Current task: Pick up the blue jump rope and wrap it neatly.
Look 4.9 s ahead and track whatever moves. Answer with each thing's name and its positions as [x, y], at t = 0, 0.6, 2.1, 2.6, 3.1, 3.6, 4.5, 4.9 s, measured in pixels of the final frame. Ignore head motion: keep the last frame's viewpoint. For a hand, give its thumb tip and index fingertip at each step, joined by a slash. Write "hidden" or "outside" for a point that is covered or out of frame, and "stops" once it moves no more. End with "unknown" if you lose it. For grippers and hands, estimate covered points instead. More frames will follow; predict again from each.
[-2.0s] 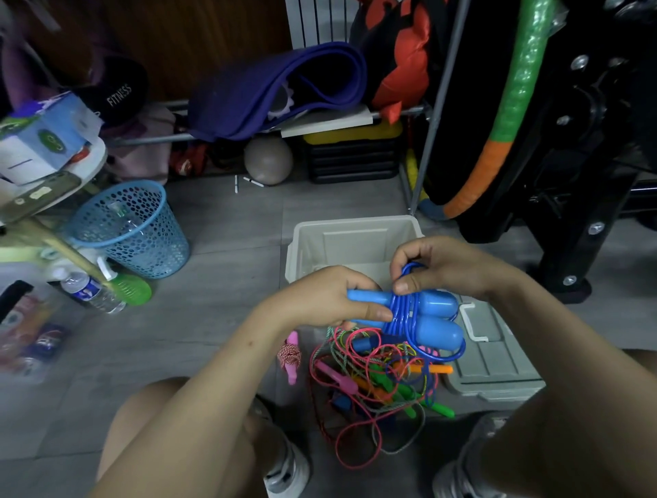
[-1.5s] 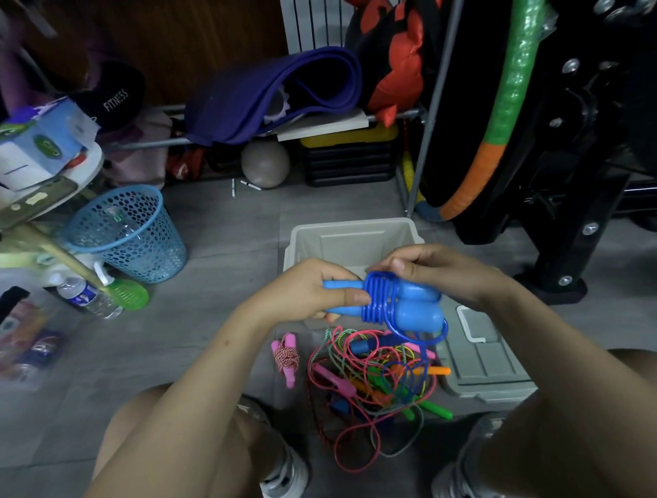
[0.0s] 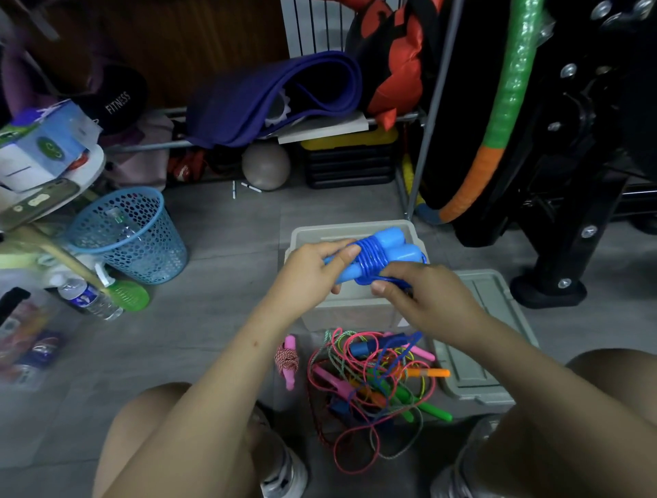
blue jump rope with light blue handles: [371, 258] [412, 307] [370, 269] [365, 259] [363, 253] [381, 271] [398, 298] [392, 313]
left hand: [355, 245]/[366, 249] [406, 306]/[410, 299] [349, 250]/[350, 256] [363, 253]/[351, 259] [356, 245]/[347, 258] [377, 261]/[380, 267] [385, 291]/[388, 286] [377, 305]/[362, 308]
right hand: [372, 284]/[373, 282] [387, 283]/[396, 266] [426, 239]/[369, 255] [369, 267]/[370, 275] [359, 282]/[365, 286] [383, 274]/[398, 272] [388, 269]/[393, 267] [386, 268]/[387, 273]

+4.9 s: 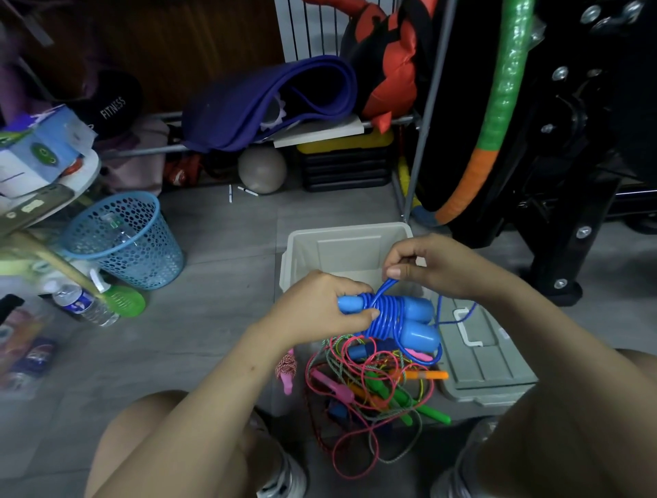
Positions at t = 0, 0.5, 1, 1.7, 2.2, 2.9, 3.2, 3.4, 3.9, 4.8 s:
blue jump rope with light blue handles: [388, 316] [385, 310] [383, 303] [374, 278] [370, 270] [365, 265] [363, 262] [364, 263] [360, 253] [357, 251]
left hand: [373, 308]/[358, 312] [373, 301]/[370, 301] [368, 291]/[380, 288] [351, 264]/[355, 278] [354, 252]/[356, 270] [363, 260]/[361, 270] [363, 257]/[359, 237] [367, 265]/[364, 225] [360, 248]/[360, 234] [357, 245]/[360, 233]
right hand: [382, 271]/[383, 276] [379, 277]/[383, 279] [379, 272]/[383, 271] [392, 286]/[372, 252] [373, 291]/[391, 221] [370, 290]/[389, 209] [369, 281]/[392, 220] [374, 279]/[389, 221] [367, 254]/[369, 262] [387, 266]/[385, 255]

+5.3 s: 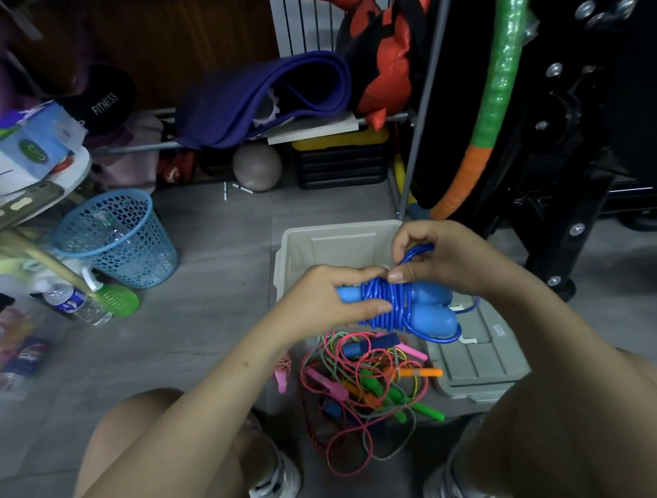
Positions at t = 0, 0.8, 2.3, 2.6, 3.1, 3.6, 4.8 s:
blue jump rope with light blue handles: [390, 304] [351, 276] [344, 254] [379, 292] [370, 285] [367, 293] [346, 267]
left hand: [396, 302]/[403, 267] [340, 273]/[348, 250] [347, 257]/[340, 234] [379, 299]/[378, 262] [369, 293]/[367, 252] [360, 295]/[368, 267] [343, 266]/[340, 245]
right hand: [380, 280]/[396, 263] [391, 257]/[357, 252] [369, 272]/[377, 269] [381, 261]/[384, 263] [388, 268]/[380, 262] [375, 269]/[385, 253] [399, 292]/[361, 239]

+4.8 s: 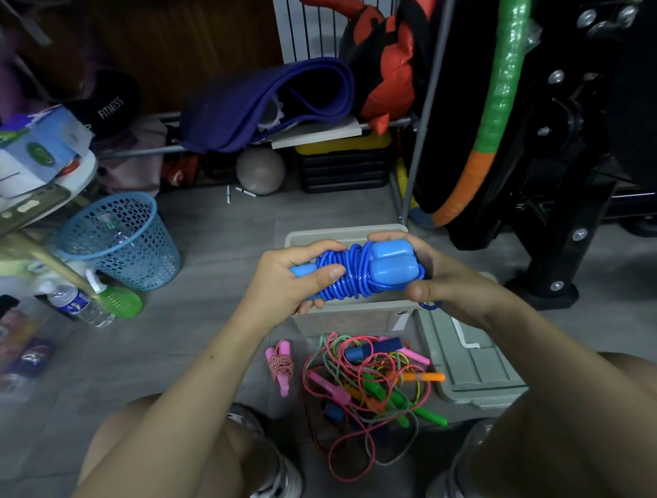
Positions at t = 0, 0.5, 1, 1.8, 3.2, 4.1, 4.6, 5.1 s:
blue jump rope with light blue handles: [352, 271] [354, 262] [354, 252] [346, 263] [361, 256] [367, 266] [367, 277] [361, 278]
left hand: [349, 270]/[347, 249] [347, 262]/[348, 239] [350, 255]/[344, 225] [346, 251]/[354, 254] [352, 248]/[357, 228] [352, 260]/[351, 252] [359, 273]/[356, 261] [346, 258]/[343, 261]
right hand: [406, 296]/[366, 243] [370, 274]/[365, 275] [372, 261]/[383, 280] [359, 255]/[363, 269] [376, 241]/[372, 235] [363, 250]/[367, 233] [357, 254]/[359, 235] [357, 252]/[349, 246]

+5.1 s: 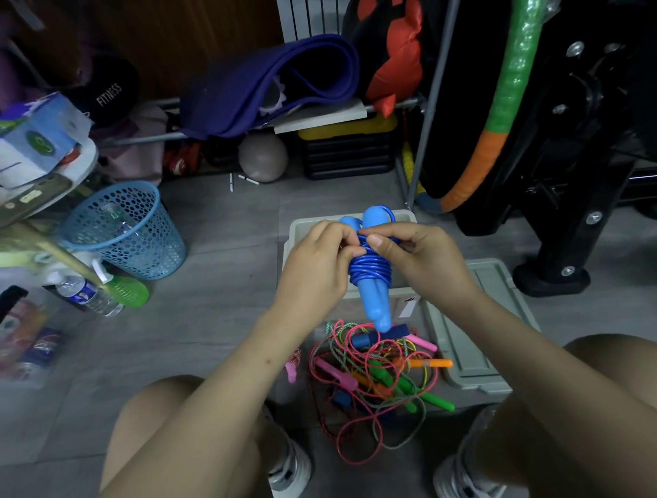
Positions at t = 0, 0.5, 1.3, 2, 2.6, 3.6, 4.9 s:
blue jump rope with light blue handles: [370, 264] [376, 257] [387, 252] [387, 251] [378, 248] [365, 233] [337, 254]
left hand: [355, 243]/[351, 246] [360, 232]/[358, 227] [366, 237]/[374, 229] [370, 235]/[372, 237] [371, 225]/[371, 212] [365, 228]/[337, 205] [342, 252]/[316, 228]
right hand: [366, 237]/[357, 231] [374, 239]/[369, 221] [383, 227]/[374, 225] [387, 226]/[383, 222] [386, 223]/[388, 221] [377, 232]/[381, 237] [356, 244]/[348, 232]

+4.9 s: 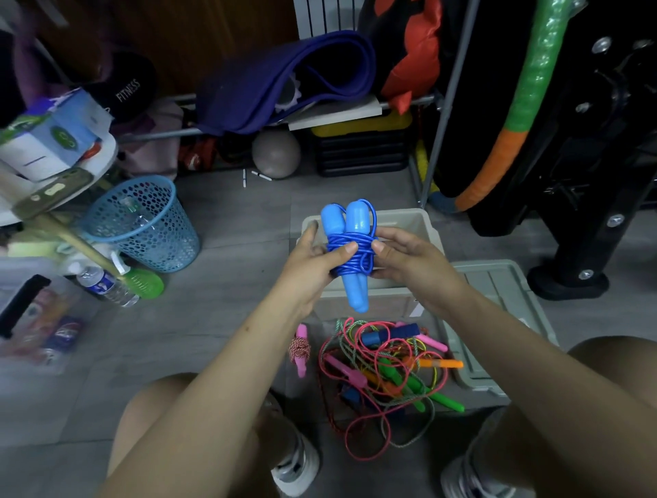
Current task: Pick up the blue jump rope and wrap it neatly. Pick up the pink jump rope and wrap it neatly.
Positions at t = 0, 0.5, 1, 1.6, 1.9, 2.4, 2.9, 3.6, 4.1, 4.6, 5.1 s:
blue jump rope with light blue handles: [351, 252] [296, 301] [274, 342] [272, 353] [273, 359] stops
pink jump rope with bright pink cord: [361, 382] [361, 382] [361, 382] [361, 382] [361, 382] [361, 382] [366, 378] [367, 314] [380, 258] [379, 259] [336, 253]
left hand: [356, 250]/[330, 226] [297, 299]/[296, 295] [273, 344]/[266, 344] [272, 350]/[266, 351] [293, 345]/[291, 343] [350, 360]/[349, 364] [358, 360]/[354, 375] [360, 300]/[361, 311] [381, 261]/[367, 275] [404, 276]/[401, 263] [340, 225]/[342, 228]
right hand: [370, 243]/[363, 231] [308, 295]/[306, 286] [285, 339]/[285, 330] [293, 349]/[301, 332] [309, 347]/[312, 339] [381, 361]/[379, 355] [384, 364]/[379, 363] [382, 300]/[377, 315] [405, 237]/[406, 262] [407, 223]/[399, 239] [394, 269]/[394, 306]

